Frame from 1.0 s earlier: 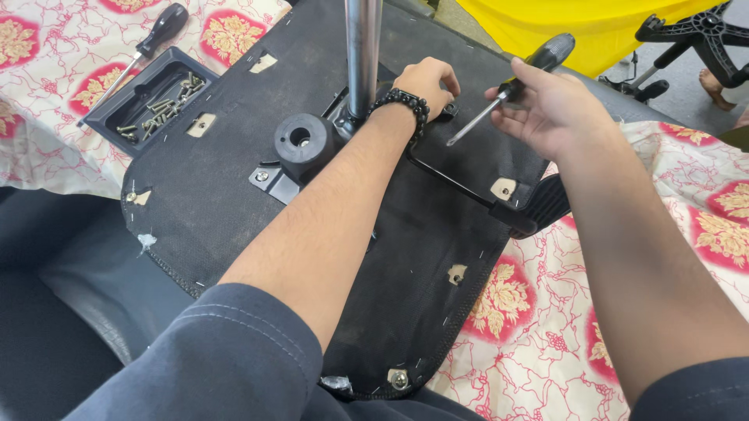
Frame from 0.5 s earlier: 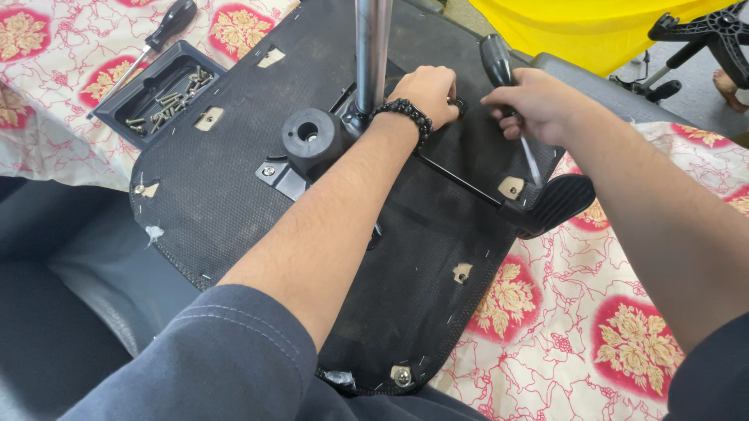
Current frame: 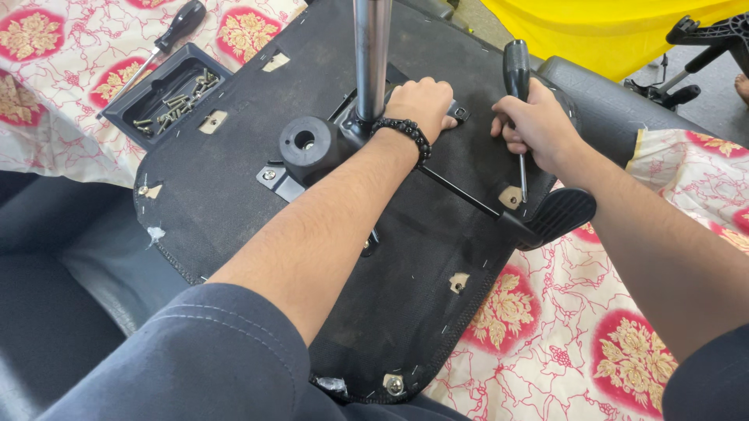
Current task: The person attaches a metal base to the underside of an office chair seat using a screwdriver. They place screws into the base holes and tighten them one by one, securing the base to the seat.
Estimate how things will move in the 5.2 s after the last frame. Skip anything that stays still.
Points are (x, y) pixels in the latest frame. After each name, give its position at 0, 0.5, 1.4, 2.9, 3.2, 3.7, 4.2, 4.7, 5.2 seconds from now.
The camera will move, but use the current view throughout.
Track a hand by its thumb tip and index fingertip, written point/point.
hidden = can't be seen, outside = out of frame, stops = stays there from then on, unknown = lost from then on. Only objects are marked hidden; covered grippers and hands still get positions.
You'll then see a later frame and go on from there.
black-handled screwdriver: (518, 115) (521, 117) (520, 120) (496, 127) stops
left hand: (454, 122)/(439, 103) (454, 120)/(440, 98) (458, 101)/(463, 99) (466, 103)/(459, 93) (458, 116)/(449, 84) (451, 123)/(450, 78) stops
right hand: (496, 105)/(508, 93) (498, 106)/(510, 95) (496, 103)/(511, 92) (473, 112)/(473, 98) (468, 114)/(471, 99) (462, 111)/(476, 101) (459, 109)/(474, 97) (462, 107)/(479, 108) (467, 113)/(485, 108)

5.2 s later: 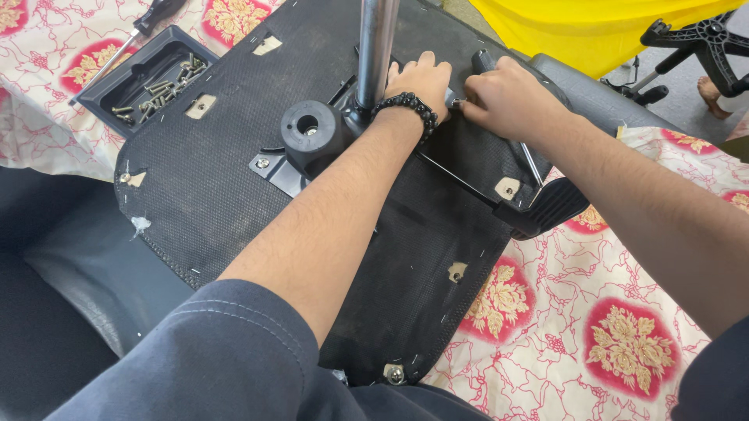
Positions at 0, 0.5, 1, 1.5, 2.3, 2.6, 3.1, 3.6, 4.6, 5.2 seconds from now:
black-handled screwdriver: (511, 119) (511, 119) (511, 119) (511, 119) (511, 119) (511, 119) (511, 119) (563, 66) (584, 45) (575, 28)
left hand: (444, 114)/(444, 76) (444, 105)/(454, 80) (442, 102)/(444, 88) (447, 110)/(448, 90) (449, 109)/(447, 88) (449, 108)/(447, 88) (462, 102)/(457, 75) (457, 91)/(457, 87) (460, 97)/(457, 93) (470, 97)/(462, 90)
right hand: (462, 108)/(480, 103) (465, 104)/(469, 92) (465, 102)/(472, 99) (457, 94)/(471, 110) (456, 100)/(474, 100) (460, 91)/(474, 98) (490, 93)/(515, 78) (557, 43)/(549, 49) (561, 38)/(606, 11) (516, 33)/(532, 16)

